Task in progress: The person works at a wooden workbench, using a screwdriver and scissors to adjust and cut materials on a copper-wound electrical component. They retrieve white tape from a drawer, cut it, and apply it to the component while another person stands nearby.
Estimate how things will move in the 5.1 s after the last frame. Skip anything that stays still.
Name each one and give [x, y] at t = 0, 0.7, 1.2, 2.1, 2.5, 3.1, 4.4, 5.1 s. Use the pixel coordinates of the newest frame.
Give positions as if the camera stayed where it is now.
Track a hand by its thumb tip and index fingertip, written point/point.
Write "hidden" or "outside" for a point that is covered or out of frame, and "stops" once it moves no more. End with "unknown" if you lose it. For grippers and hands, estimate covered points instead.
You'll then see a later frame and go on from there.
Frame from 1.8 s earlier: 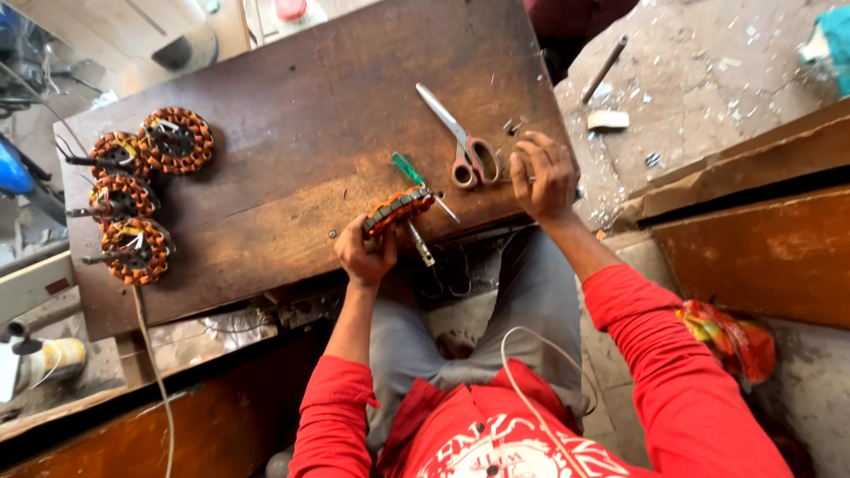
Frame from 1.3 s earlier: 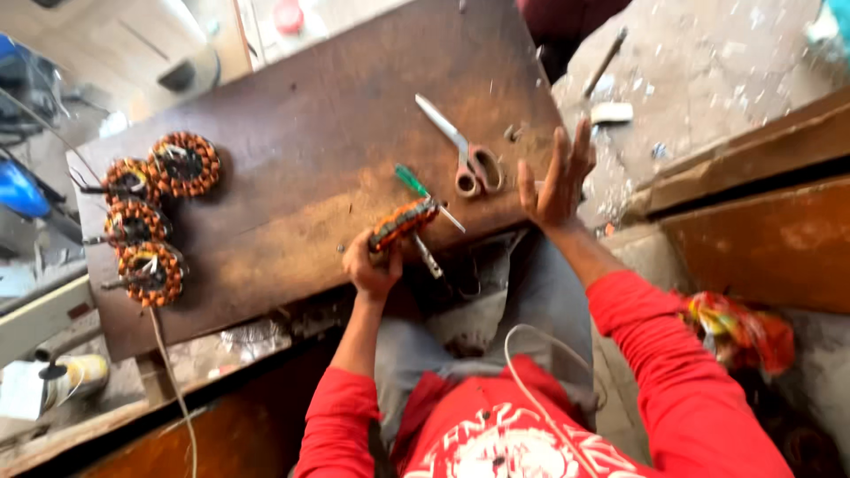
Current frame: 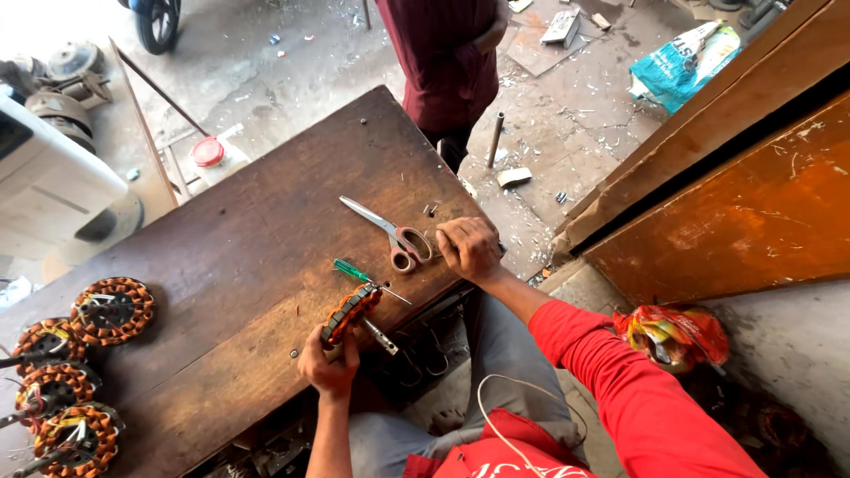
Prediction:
right hand: [441, 232]/[443, 226] [452, 221]/[453, 219] [452, 202]/[450, 199] [491, 188]/[472, 207] [439, 191]/[419, 206] [425, 224]/[430, 239] [424, 227]/[434, 233] [437, 213]/[432, 236]

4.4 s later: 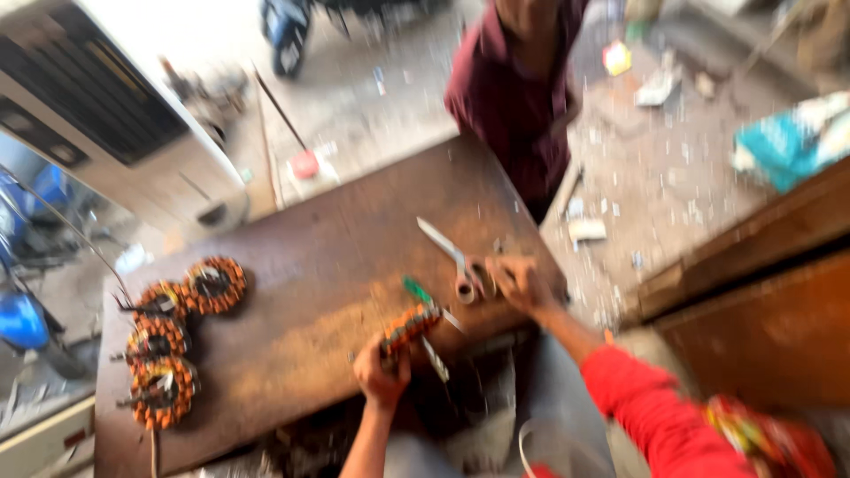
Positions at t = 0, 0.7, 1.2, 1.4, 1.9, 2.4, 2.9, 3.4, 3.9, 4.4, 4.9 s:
copper-wound fan stator with metal shaft: [410, 328] [408, 322] [414, 334] [415, 330] [409, 331] [411, 333] [415, 333] [392, 347] [421, 341] [422, 336] [419, 333]
left hand: [405, 341]/[385, 332] [402, 338]/[383, 330] [407, 345]/[388, 338] [407, 344]/[389, 335] [407, 345]/[389, 336] [406, 348]/[388, 339] [407, 345]/[388, 337] [385, 358]/[366, 352] [414, 353]/[395, 344] stops
right hand: [492, 265]/[501, 272] [507, 254]/[499, 275] [503, 268]/[503, 287] [500, 266]/[500, 284] [557, 222]/[539, 218] [528, 249]/[512, 258] [527, 255]/[511, 264] [497, 238]/[481, 253] [513, 267]/[512, 280] [513, 265]/[511, 277] [429, 215]/[422, 188]

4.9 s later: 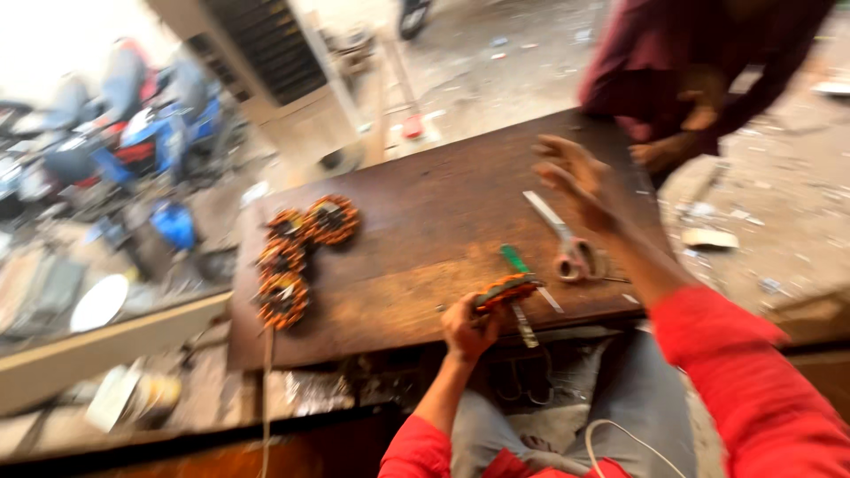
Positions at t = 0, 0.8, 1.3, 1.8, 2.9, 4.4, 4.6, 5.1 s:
right hand: [552, 169]/[548, 141] [612, 156]/[585, 157] [628, 241]/[613, 264] [616, 253]/[610, 273] [612, 247]/[607, 266] [623, 239]/[614, 255] [622, 240]/[613, 258] [641, 166]/[611, 180]

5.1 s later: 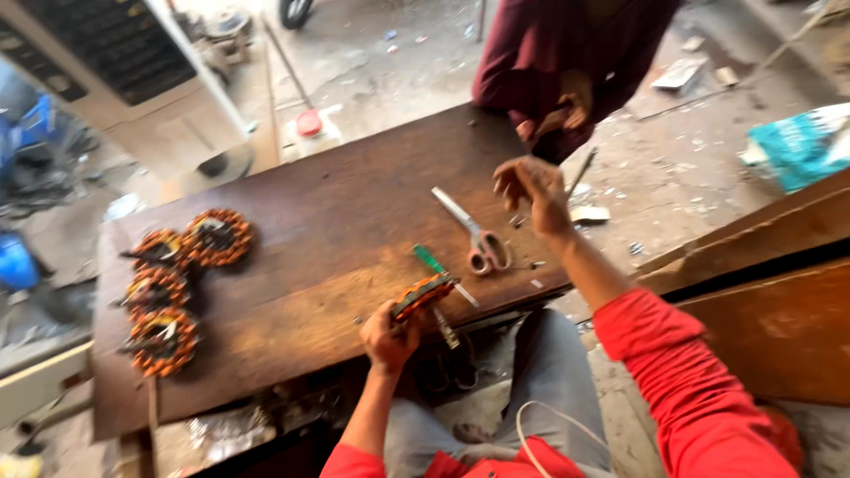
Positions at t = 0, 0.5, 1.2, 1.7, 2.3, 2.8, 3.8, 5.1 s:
right hand: [526, 163]/[502, 178] [528, 223]/[519, 239] [529, 224]/[520, 240] [524, 228]/[517, 245] [525, 227]/[518, 244] [526, 215]/[512, 224] [508, 225]/[503, 239] [476, 188]/[473, 213]

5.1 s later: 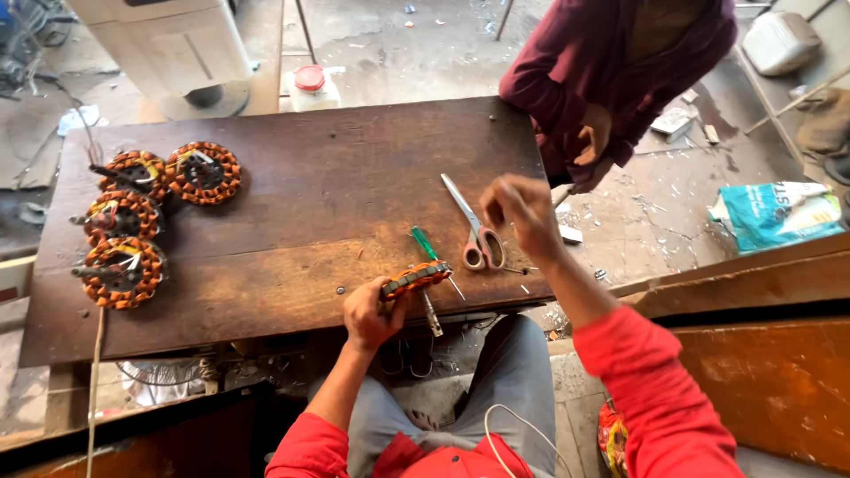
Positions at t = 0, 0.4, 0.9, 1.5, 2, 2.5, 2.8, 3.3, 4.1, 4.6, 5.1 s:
right hand: [500, 188]/[488, 212] [513, 235]/[506, 253] [512, 235]/[505, 252] [513, 235]/[508, 253] [511, 234]/[506, 252] [577, 204]/[561, 202] [642, 156]/[625, 153] [606, 180]/[601, 172] [593, 174]/[569, 161] [613, 165]/[561, 154] [443, 423]/[411, 386]

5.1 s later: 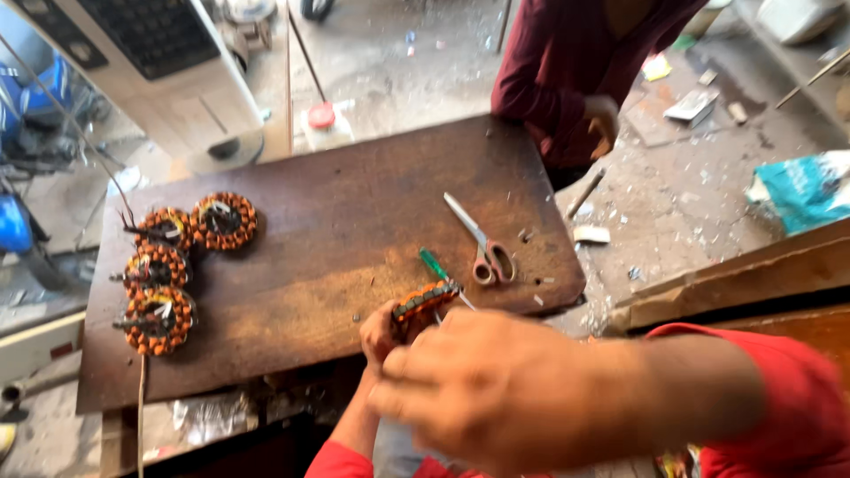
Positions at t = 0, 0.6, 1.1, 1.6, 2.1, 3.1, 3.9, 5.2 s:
left hand: [418, 314]/[400, 302] [409, 315]/[394, 302] [422, 308]/[405, 297] [418, 310]/[401, 300] [417, 311]/[401, 303] [418, 323]/[404, 311] [416, 310]/[400, 298] [431, 302]/[418, 278]
right hand: [435, 435]/[402, 402] [403, 422]/[368, 415] [464, 231]/[470, 216] [493, 131]/[443, 155] [517, 252]/[507, 259] [517, 268]/[510, 276] [516, 250]/[509, 258] [445, 296]/[445, 275]

